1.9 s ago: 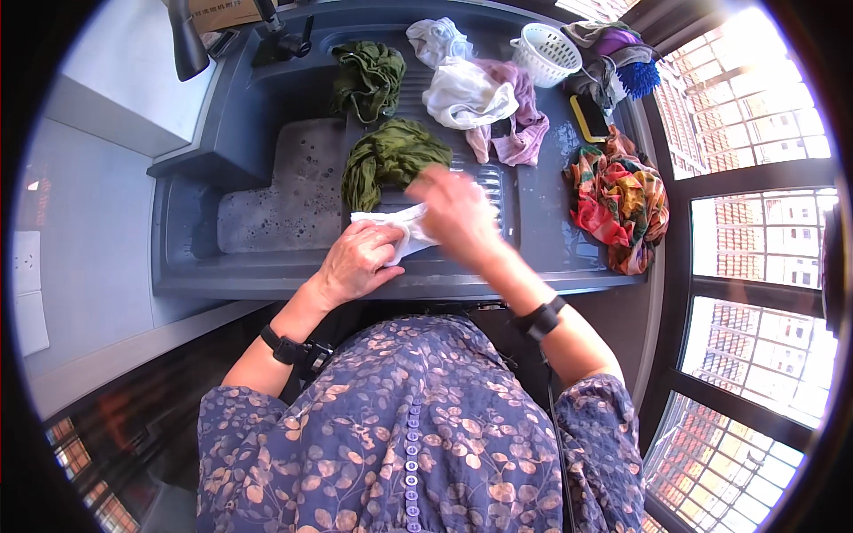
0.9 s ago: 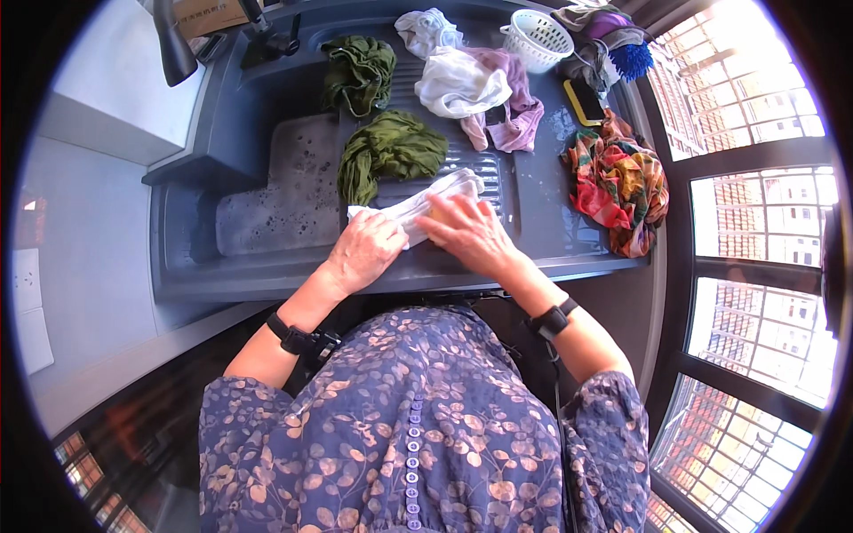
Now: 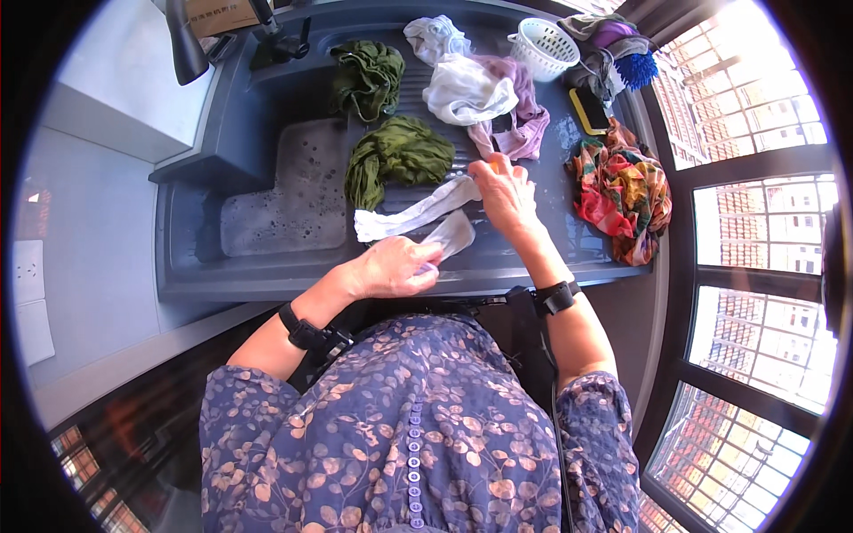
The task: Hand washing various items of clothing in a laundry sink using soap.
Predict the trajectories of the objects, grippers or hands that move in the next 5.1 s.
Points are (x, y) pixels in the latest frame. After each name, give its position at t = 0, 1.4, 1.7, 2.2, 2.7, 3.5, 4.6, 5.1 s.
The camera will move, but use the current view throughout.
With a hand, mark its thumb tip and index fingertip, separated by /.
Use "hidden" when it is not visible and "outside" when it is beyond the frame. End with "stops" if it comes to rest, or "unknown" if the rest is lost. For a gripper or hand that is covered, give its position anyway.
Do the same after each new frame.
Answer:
white sock: (418, 213) (435, 201) (440, 198) (445, 199) (435, 229) (448, 212) (435, 210) (434, 217)
left hand: (426, 275)/(429, 266) (412, 212)/(407, 208) (419, 205)/(412, 201) (430, 224)/(433, 219) (412, 258)/(417, 252) (436, 220)/(428, 219) (404, 252)/(405, 245) (402, 237)/(400, 233)
right hand: (480, 183)/(473, 172) (471, 176)/(474, 151) (481, 176)/(475, 158) (492, 181)/(487, 166) (450, 204)/(445, 182) (479, 245)/(458, 232) (433, 241)/(415, 218) (474, 189)/(461, 172)

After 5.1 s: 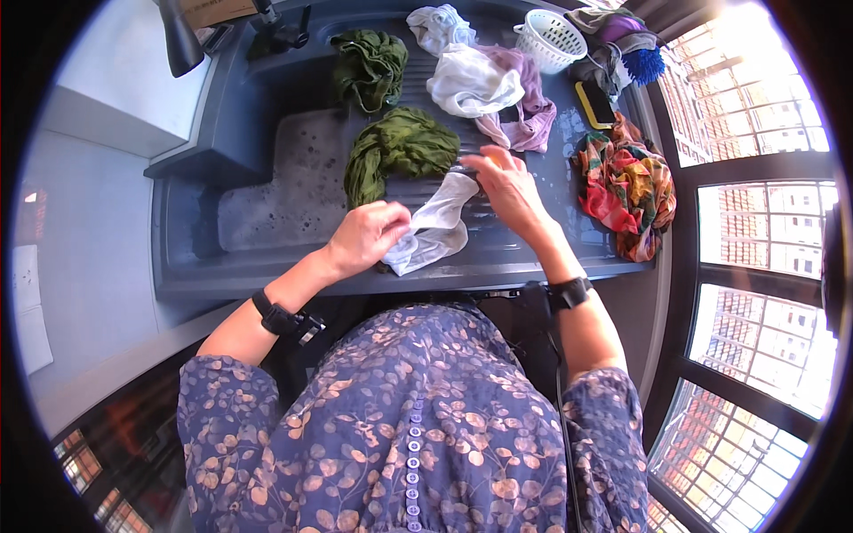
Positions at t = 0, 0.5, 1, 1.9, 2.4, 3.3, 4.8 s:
white sock: (437, 211) (435, 199) (430, 194) (424, 194) (424, 194) (438, 190) (561, 160)
yellow soap bar: hidden hidden hidden hidden hidden (510, 164) (591, 192)
left hand: (404, 231)/(402, 228) (406, 206)/(403, 203) (394, 215)/(396, 206) (416, 250)/(405, 247) (430, 248)/(439, 225) (393, 204)/(392, 198) (403, 158)/(389, 120)
right hand: (478, 182)/(465, 164) (491, 183)/(486, 176) (474, 182)/(476, 157) (444, 207)/(435, 188) (459, 216)/(442, 196) (505, 183)/(499, 148) (576, 210)/(571, 170)

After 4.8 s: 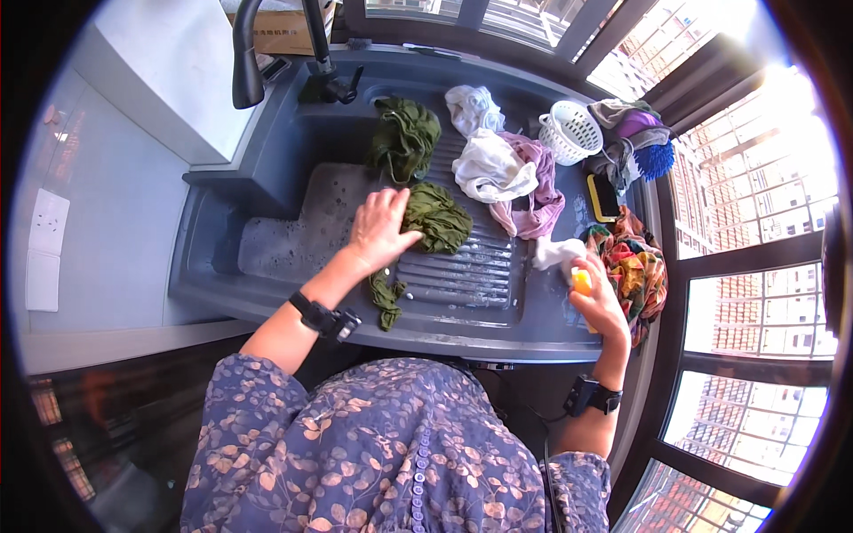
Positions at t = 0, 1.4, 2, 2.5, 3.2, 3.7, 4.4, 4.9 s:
yellow soap bar: (582, 284) (584, 249) stops
olive green buttoned shirt: (426, 220) (440, 250) (481, 118) (447, 246) (455, 231) (435, 239) (471, 208) (446, 240)
left hand: (421, 231)/(414, 193) (440, 296)/(432, 271) (441, 60)/(435, 52) (421, 276)/(404, 274) (467, 261)/(474, 252) (397, 181)/(404, 186) (360, 176)/(419, 177) (382, 198)/(415, 193)
right hand: (567, 299)/(568, 261) (470, 236)/(480, 248) (613, 87)/(604, 91) (493, 281)/(507, 283) (457, 234)/(449, 221) (478, 195)/(468, 195) (629, 188)/(588, 160) (528, 230)/(530, 207)

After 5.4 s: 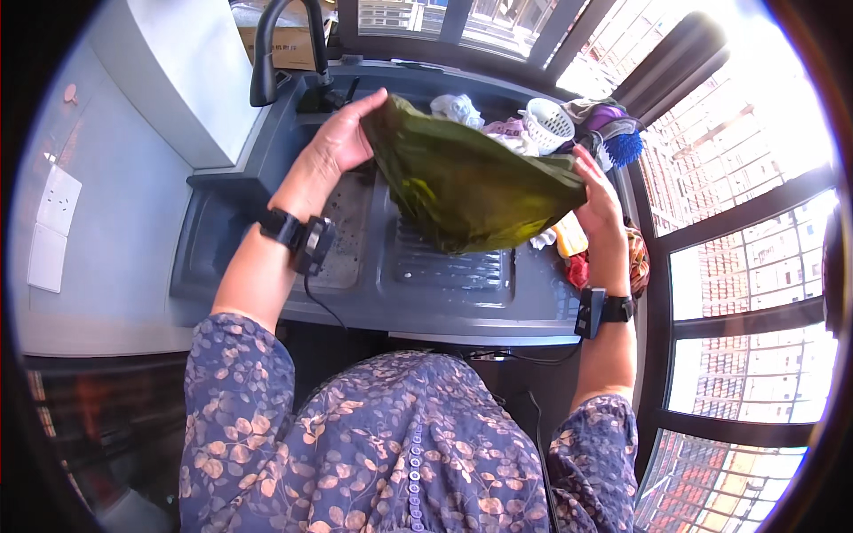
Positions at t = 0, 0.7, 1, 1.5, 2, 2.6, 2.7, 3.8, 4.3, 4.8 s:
olive green buttoned shirt: (473, 180) (439, 248) (432, 251) (437, 251) (443, 266) (432, 268) (433, 269) (440, 252) (449, 238) (450, 237)
left hand: (379, 90)/(402, 103) (376, 215)/(369, 213) (405, 179)/(397, 171) (408, 202)/(413, 196) (420, 224)/(427, 221) (364, 235)/(379, 226) (366, 237)/(383, 228) (354, 217)/(358, 204) (389, 213)/(385, 204) (371, 226)/(368, 226)
right hand: (581, 162)/(578, 147) (507, 226)/(511, 223) (419, 182)/(432, 181) (430, 179)/(430, 174) (436, 221)/(440, 203) (461, 252)/(461, 243) (462, 249)/(461, 241) (492, 216)/(494, 211) (529, 205)/(539, 186) (542, 264)/(541, 267)

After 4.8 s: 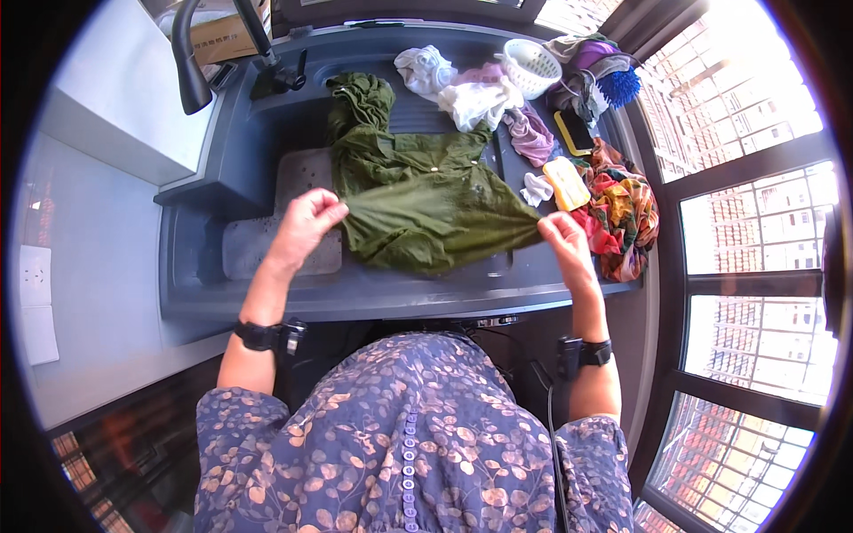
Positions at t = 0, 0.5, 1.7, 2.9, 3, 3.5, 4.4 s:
yellow soap bar: (565, 184) (565, 184) (565, 184) (577, 164) (439, 208) (489, 177) (401, 191)
olive green buttoned shirt: (433, 207) (408, 123) (453, 75) (429, 189) (426, 177) (421, 220) (420, 227)
left hand: (344, 208)/(342, 208) (262, 43)/(280, 44) outside (342, 216)/(338, 217) (361, 217)/(348, 223) (373, 203)/(368, 186) (326, 194)/(329, 176)
right hand: (541, 224)/(540, 227) (560, 129)/(550, 132) (623, 69)/(623, 43) (570, 165)/(574, 159) (453, 227)/(442, 209) (473, 175)/(474, 159) (410, 190)/(404, 172)

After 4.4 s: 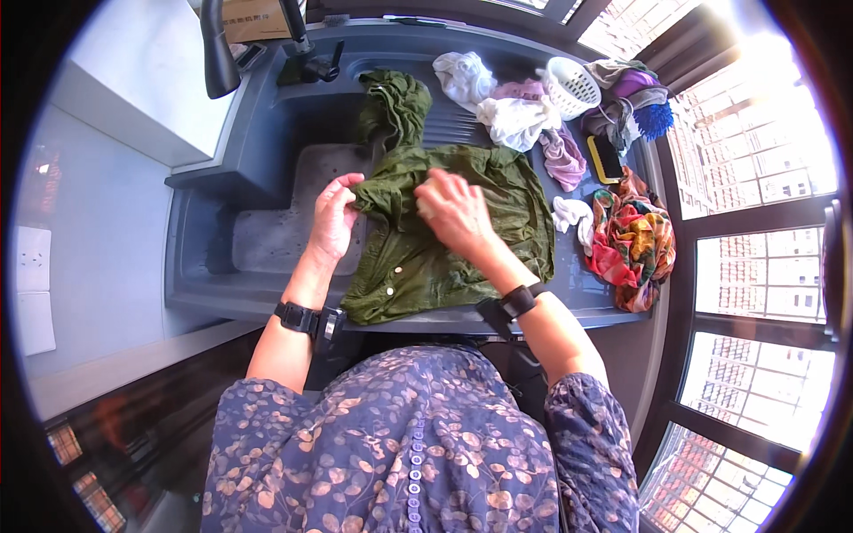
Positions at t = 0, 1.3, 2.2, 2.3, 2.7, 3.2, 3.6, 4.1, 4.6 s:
yellow soap bar: (433, 203) (434, 183) (482, 151) (487, 147) hidden hidden hidden (535, 205) (557, 201)
olive green buttoned shirt: (446, 240) (447, 235) (470, 246) (471, 242) (458, 245) (438, 239) (447, 237) (463, 238) (475, 234)
left hand: (354, 194)/(359, 176) (375, 254)/(351, 229) (422, 306)/(423, 297) (421, 297)/(416, 287) (435, 222)/(434, 189) (378, 208)/(373, 184) (408, 205)/(402, 199) (418, 198)/(405, 190) (459, 216)/(464, 187)
right hand: (440, 200)/(437, 181) (435, 196)/(424, 165) (449, 188)/(449, 171) (482, 153)/(486, 136) (507, 239)/(505, 216) (503, 195)/(508, 173) (501, 173)/(511, 154) (525, 213)/(529, 188) (575, 171)/(551, 168)

